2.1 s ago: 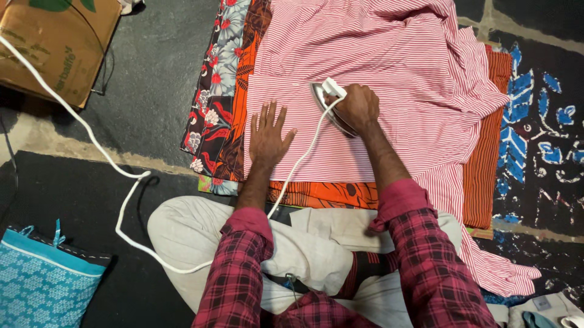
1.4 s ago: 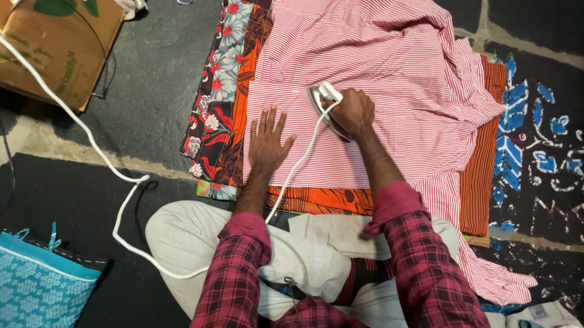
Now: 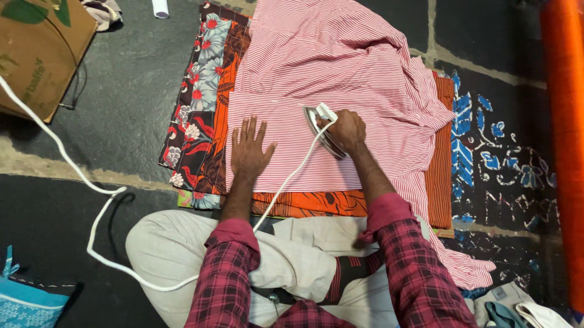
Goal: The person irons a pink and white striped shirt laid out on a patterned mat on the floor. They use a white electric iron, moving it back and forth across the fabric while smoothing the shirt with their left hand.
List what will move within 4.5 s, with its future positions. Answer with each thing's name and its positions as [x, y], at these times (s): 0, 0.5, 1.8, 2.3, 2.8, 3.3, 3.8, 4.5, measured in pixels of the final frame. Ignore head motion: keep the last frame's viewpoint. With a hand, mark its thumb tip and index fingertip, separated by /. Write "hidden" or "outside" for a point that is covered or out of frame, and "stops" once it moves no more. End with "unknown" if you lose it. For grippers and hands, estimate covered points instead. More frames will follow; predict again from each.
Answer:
white electric iron: [326, 128] [332, 144] [364, 168] [350, 162] [337, 146] [316, 153] [292, 162] [297, 172]
left hand: [276, 143]/[264, 120] [276, 144]/[265, 122] [249, 167]/[233, 162] [234, 176]/[230, 173] [233, 170]/[223, 168] [237, 177]/[227, 167] [237, 185]/[228, 186] [237, 188]/[228, 183]
right hand: [317, 123]/[333, 129] [325, 136]/[337, 146] [360, 164]/[365, 164] [350, 161]/[354, 156] [333, 150]/[347, 141] [311, 157]/[324, 150] [288, 168]/[296, 158] [296, 181]/[298, 164]

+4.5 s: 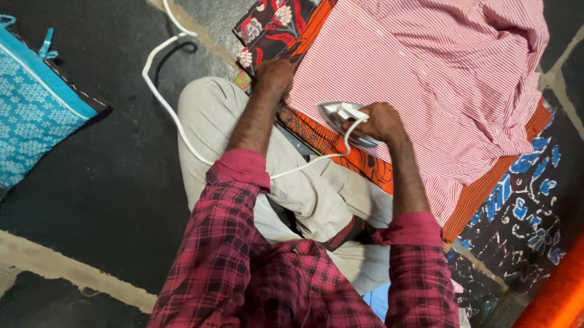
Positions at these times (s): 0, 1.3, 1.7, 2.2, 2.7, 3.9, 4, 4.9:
white electric iron: [350, 122] [382, 145] [398, 156] [407, 161] [407, 162] [397, 133] [395, 132] [404, 142]
left hand: [287, 99]/[281, 89] [284, 100]/[279, 93] [286, 98]/[281, 92] [369, 192]/[367, 186] [409, 160]/[404, 155] [414, 128]/[395, 121] [411, 131]/[392, 119] [416, 142]/[400, 132]
right hand: [346, 130]/[355, 115] [376, 151]/[385, 143] [392, 159]/[399, 153] [403, 161]/[407, 159] [409, 159]/[401, 148] [426, 189]/[444, 191] [423, 190]/[440, 191] [413, 198]/[422, 191]

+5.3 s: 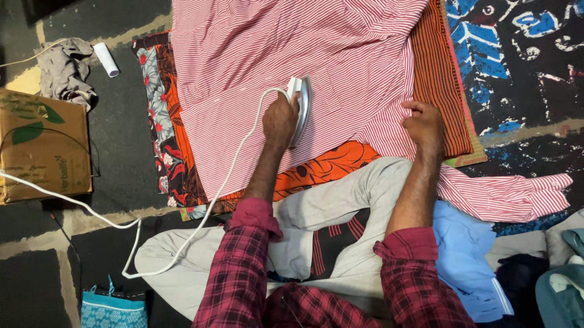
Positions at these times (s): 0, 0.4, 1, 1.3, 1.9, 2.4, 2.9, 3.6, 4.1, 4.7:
white electric iron: [297, 109] [290, 97] [294, 95] [318, 106] [314, 89] [315, 100] [334, 101] [324, 83] [352, 99] [360, 73]
left hand: [297, 95]/[287, 101] [290, 83]/[278, 87] [296, 82]/[284, 87] [321, 93]/[309, 94] [317, 75]/[304, 79] [319, 86]/[306, 87] [339, 90]/[327, 94] [326, 68]/[313, 72] [355, 86]/[341, 93] [367, 59]/[350, 61]
right hand: [404, 123]/[406, 106] [404, 122]/[406, 104] [410, 119]/[408, 101] [410, 117]/[409, 99] [409, 117]/[407, 99] [411, 115]/[408, 97] [411, 110]/[408, 94] [408, 113]/[410, 93] [409, 111]/[413, 91] [403, 106]/[412, 93]

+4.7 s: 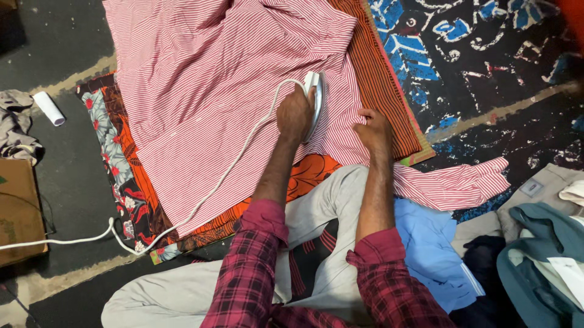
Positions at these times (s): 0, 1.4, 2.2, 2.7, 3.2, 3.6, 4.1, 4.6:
white electric iron: [311, 103] [332, 94] [319, 95] [315, 89] [304, 116] [305, 88] [305, 85] [306, 95]
left hand: [314, 90]/[300, 92] [337, 79]/[323, 82] [323, 82]/[307, 80] [321, 73]/[306, 75] [307, 103]/[295, 104] [308, 73]/[293, 73] [307, 70]/[291, 69] [310, 80]/[296, 78]
right hand: [356, 128]/[362, 115] [368, 120]/[360, 96] [369, 119]/[362, 94] [371, 117]/[363, 93] stops

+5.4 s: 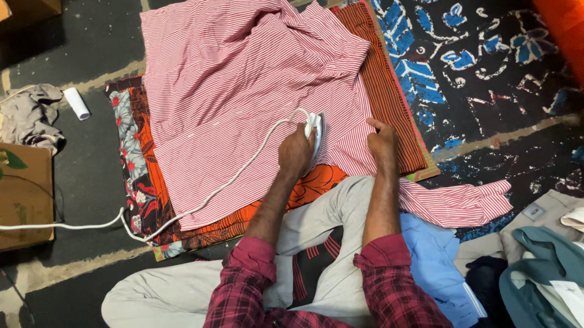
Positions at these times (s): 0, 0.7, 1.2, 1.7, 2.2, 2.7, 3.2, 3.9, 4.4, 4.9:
white electric iron: [312, 140] [299, 163] [297, 153] [290, 148] [277, 167] [282, 170] [289, 166] [289, 162] [281, 160] [280, 144]
left hand: [316, 130]/[304, 129] [224, 203]/[214, 196] [187, 201]/[186, 200] [122, 261]/[114, 262] outside/[168, 327] outside outside [238, 308]/[235, 305] [236, 218]/[234, 199] [228, 198]/[211, 157]
right hand: [376, 140]/[370, 119] [305, 151]/[321, 142] [292, 147]/[305, 133] [283, 145]/[287, 132] [269, 161]/[275, 155] [280, 175]/[277, 156] [285, 167]/[285, 153] [284, 160]/[281, 150] [272, 156]/[278, 150] [271, 142]/[279, 134]

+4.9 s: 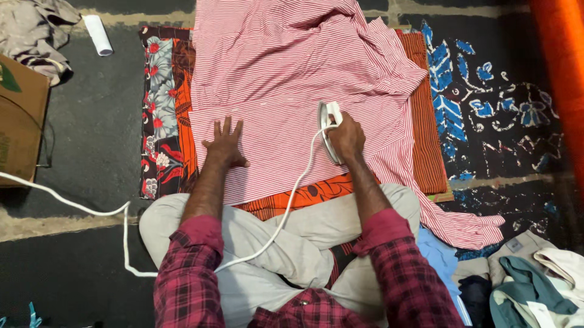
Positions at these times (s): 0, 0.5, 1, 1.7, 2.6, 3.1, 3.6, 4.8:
white electric iron: [333, 131] [362, 127] [337, 139] [325, 134] [317, 131] [314, 130] [304, 143] [296, 140]
left hand: [249, 168]/[241, 120] [248, 167]/[241, 119] [259, 168]/[250, 119] [256, 170]/[252, 120] [257, 171]/[257, 122] stops
right hand: [327, 126]/[334, 122] [354, 124]/[364, 118] [330, 141]/[337, 132] [321, 136]/[326, 127] [311, 138]/[315, 127] [309, 132]/[312, 122] [303, 149]/[304, 138] [294, 145]/[295, 135]

